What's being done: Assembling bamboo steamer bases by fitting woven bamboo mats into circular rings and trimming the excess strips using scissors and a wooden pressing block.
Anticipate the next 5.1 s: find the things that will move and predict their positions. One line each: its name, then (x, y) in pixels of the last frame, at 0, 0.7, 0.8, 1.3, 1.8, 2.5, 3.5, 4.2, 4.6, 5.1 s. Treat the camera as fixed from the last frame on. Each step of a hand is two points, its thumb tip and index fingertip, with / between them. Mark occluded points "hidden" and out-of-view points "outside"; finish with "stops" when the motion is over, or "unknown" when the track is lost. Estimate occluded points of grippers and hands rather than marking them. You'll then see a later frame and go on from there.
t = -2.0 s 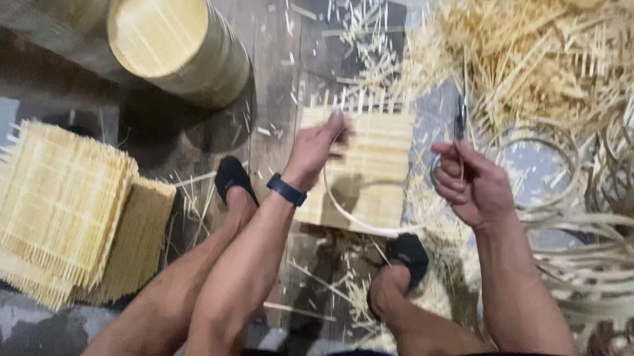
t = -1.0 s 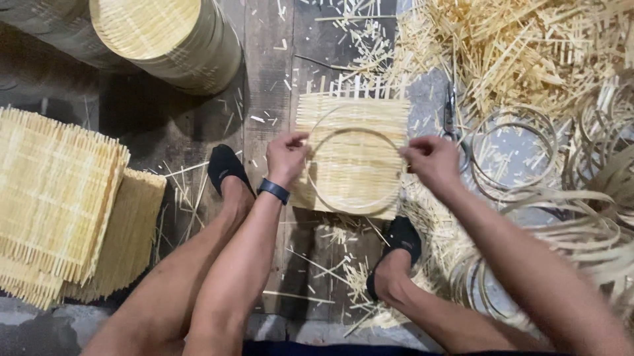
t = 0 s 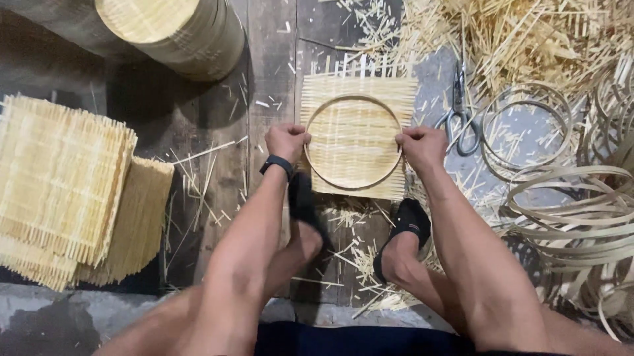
thin bamboo ring: (354, 141) (355, 147) (356, 144) (366, 133) (359, 149) (375, 108) (335, 136) (343, 144) (344, 134) (354, 142)
woven bamboo mat: (357, 133) (357, 133) (357, 133) (371, 126) (360, 148) (380, 105) (340, 135) (345, 147) (347, 135) (357, 143)
round wooden pressing block: hidden hidden hidden hidden hidden (363, 123) (338, 134) (345, 144) (346, 134) (356, 141)
large metal scissors: (459, 111) (459, 111) (459, 111) (459, 111) (459, 111) (459, 111) (439, 128) (400, 143) (416, 151) (415, 143)
left hand: (308, 136)/(302, 130) (311, 137)/(306, 133) (314, 131)/(309, 125) (354, 93)/(358, 92) (353, 98)/(346, 105) (360, 110)/(356, 97) (352, 158)/(345, 127) (343, 165)/(348, 115) (363, 157)/(347, 109) (370, 163)/(357, 118)
right hand: (400, 137)/(405, 134) (401, 139)/(407, 134) (402, 136)/(408, 132) (337, 172)/(338, 140) (376, 99)/(374, 99) (518, 155)/(523, 162) (422, 151)/(427, 162) (382, 148)/(389, 161) (406, 178)/(425, 181) (415, 162)/(434, 156)

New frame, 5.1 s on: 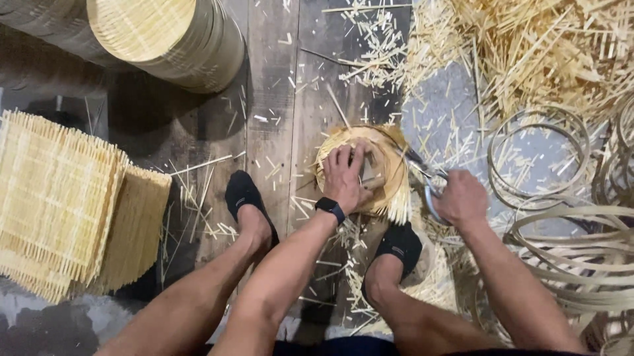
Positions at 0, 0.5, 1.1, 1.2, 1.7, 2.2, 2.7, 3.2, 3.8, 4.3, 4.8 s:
round wooden pressing block: (363, 169) (368, 174) (364, 170) (367, 180) (359, 180) (363, 176) (361, 182) (361, 173) (364, 172) (360, 169) (356, 173)
large metal scissors: (426, 173) (422, 167) (425, 158) (415, 165) (420, 172) (428, 162) (425, 160) (419, 160) (417, 156) (422, 158) (470, 149)
left hand: (377, 191)/(363, 146) (365, 196)/(383, 154) (374, 188)/(360, 143) (364, 191)/(366, 148) (368, 198)/(370, 148) (368, 206)/(357, 153) (350, 187)/(375, 159) (361, 191)/(365, 137) (359, 191)/(387, 153) (353, 186)/(388, 172) (353, 134)/(346, 123)
right hand: (428, 189)/(449, 183) (430, 179)/(450, 174) (430, 173)/(447, 166) (428, 172)/(447, 167) (438, 177)/(449, 170) (442, 171)/(446, 168) (433, 170)/(441, 164) (431, 171)/(444, 164) (416, 172)/(444, 152) (430, 168)/(442, 164) (453, 173)/(472, 154)

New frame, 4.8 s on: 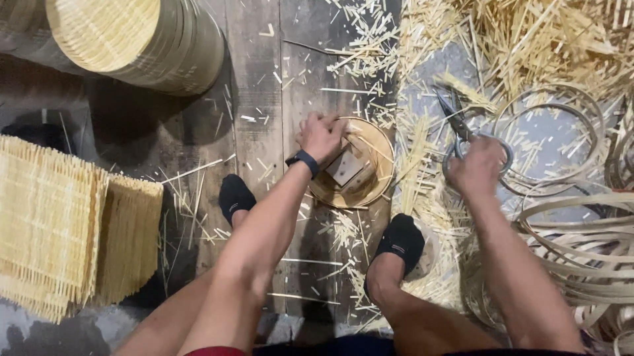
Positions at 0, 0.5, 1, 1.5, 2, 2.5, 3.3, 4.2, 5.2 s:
thin bamboo ring: (351, 162) (355, 167) (354, 176) (354, 164) (355, 163) (330, 160) (271, 53) (105, 20) (92, 22)
woven bamboo mat: (351, 162) (355, 167) (354, 176) (354, 164) (352, 161) (330, 160) (272, 55) (105, 20) (92, 22)
round wooden pressing block: (350, 164) (355, 170) (354, 176) (354, 162) (367, 177) (405, 178) (428, 192) (405, 190) (342, 149)
woven bamboo mat: (40, 216) (40, 216) (40, 216) (40, 216) (40, 216) (40, 216) (40, 216) (40, 216) (20, 214)
left hand: (344, 124)/(336, 113) (359, 121)/(352, 120) (317, 158)/(313, 158) (324, 184)/(333, 184) (341, 188)/(331, 166) (287, 138)/(295, 154) (267, 117)/(273, 105) (169, 67)/(148, 39) (236, 178)/(236, 165)
right hand: (453, 159)/(473, 139) (396, 165)/(401, 168) (393, 186)/(391, 192) (384, 191)/(384, 195) (372, 175)/(380, 165) (443, 185)/(431, 191) (465, 196)/(450, 178) (444, 195)/(426, 178) (381, 169)/(376, 179)

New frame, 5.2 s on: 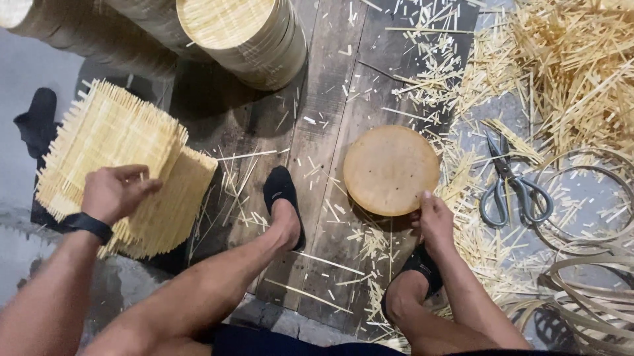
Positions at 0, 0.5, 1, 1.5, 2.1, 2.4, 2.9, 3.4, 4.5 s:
woven bamboo mat: (114, 156) (128, 153) (112, 159) (135, 60) (407, 168) (399, 169) stops
thin bamboo ring: hidden hidden hidden hidden (596, 204) (596, 204) (582, 206) (624, 125) (425, 165)
left hand: (289, 174)/(291, 162) (255, 192)/(259, 179) (270, 195)/(276, 177) (297, 206)/(312, 183) (354, 162)/(329, 144) (346, 171)/(337, 167) (331, 161)/(304, 143) (365, 148)/(355, 130) (352, 136)/(365, 144)
right hand: (423, 195)/(413, 204) (447, 206)/(432, 210) (439, 210)/(425, 216) (457, 204)/(440, 207) (439, 189)/(442, 188) (436, 186)/(442, 183) (536, 239)/(560, 230) (554, 179)/(548, 179) (492, 149)/(484, 179)

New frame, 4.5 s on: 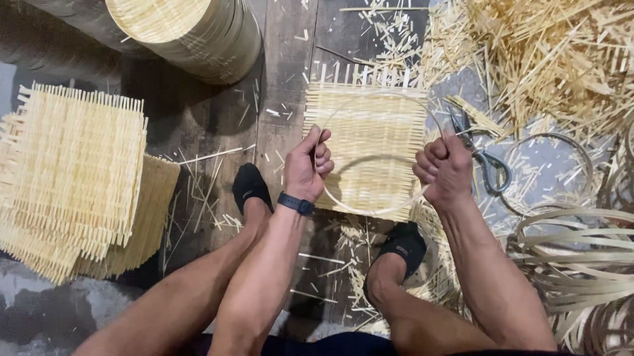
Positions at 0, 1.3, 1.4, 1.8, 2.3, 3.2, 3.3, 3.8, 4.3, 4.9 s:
thin bamboo ring: (381, 151) (400, 157) (397, 155) (392, 163) (374, 148) (363, 169) (362, 173) (360, 177) (357, 172) (361, 176)
left hand: (313, 128)/(327, 135) (354, 158)/(337, 134) (321, 131)/(333, 135) (330, 142)/(334, 158) (318, 137)/(316, 131) (318, 157)/(313, 147) (319, 159)/(313, 151) (319, 164)/(313, 155) (318, 164)/(313, 156) (319, 162)/(313, 151)
right hand: (449, 128)/(444, 158) (470, 142)/(447, 148) (466, 144)/(445, 154) (461, 134)/(457, 157) (438, 146)/(443, 137) (412, 161)/(417, 156) (412, 163)/(419, 158) (412, 162)/(417, 159) (407, 165)/(412, 162) (398, 167)/(415, 152)

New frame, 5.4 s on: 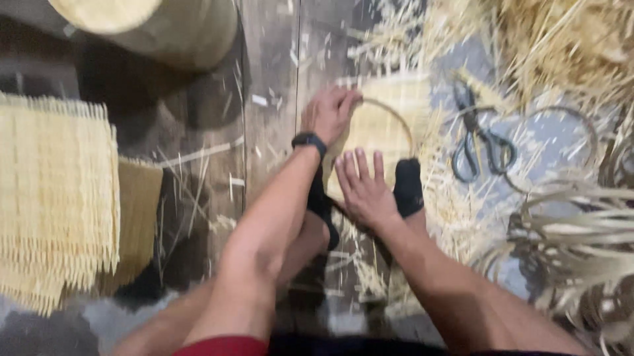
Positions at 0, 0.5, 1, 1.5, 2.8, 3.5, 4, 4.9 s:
round wooden pressing block: hidden hidden hidden hidden (379, 157) (362, 155) (366, 149) (379, 165)
large metal scissors: (475, 132) (475, 132) (475, 132) (475, 132) (473, 152) (419, 170) (430, 184) (434, 157)
woven bamboo mat: (371, 140) (364, 146) (358, 164) (354, 153) (373, 150) (359, 153) (360, 150) (374, 163)
thin bamboo ring: (365, 148) (361, 151) (358, 163) (355, 152) (377, 157) (361, 155) (365, 150) (377, 165)
left hand: (354, 91)/(357, 92) (353, 99)/(349, 106) (353, 97)/(336, 114) (346, 93)/(340, 104) (369, 184)/(400, 143) (368, 179)/(371, 124) (391, 161)/(353, 120) (391, 184)/(380, 136)
right hand: (334, 198)/(340, 159) (364, 137)/(367, 125) (384, 110)/(385, 113) (385, 95)/(381, 115) (471, 172)/(485, 160) (404, 185)/(410, 199) (422, 199)/(442, 188) (430, 163)/(457, 154)

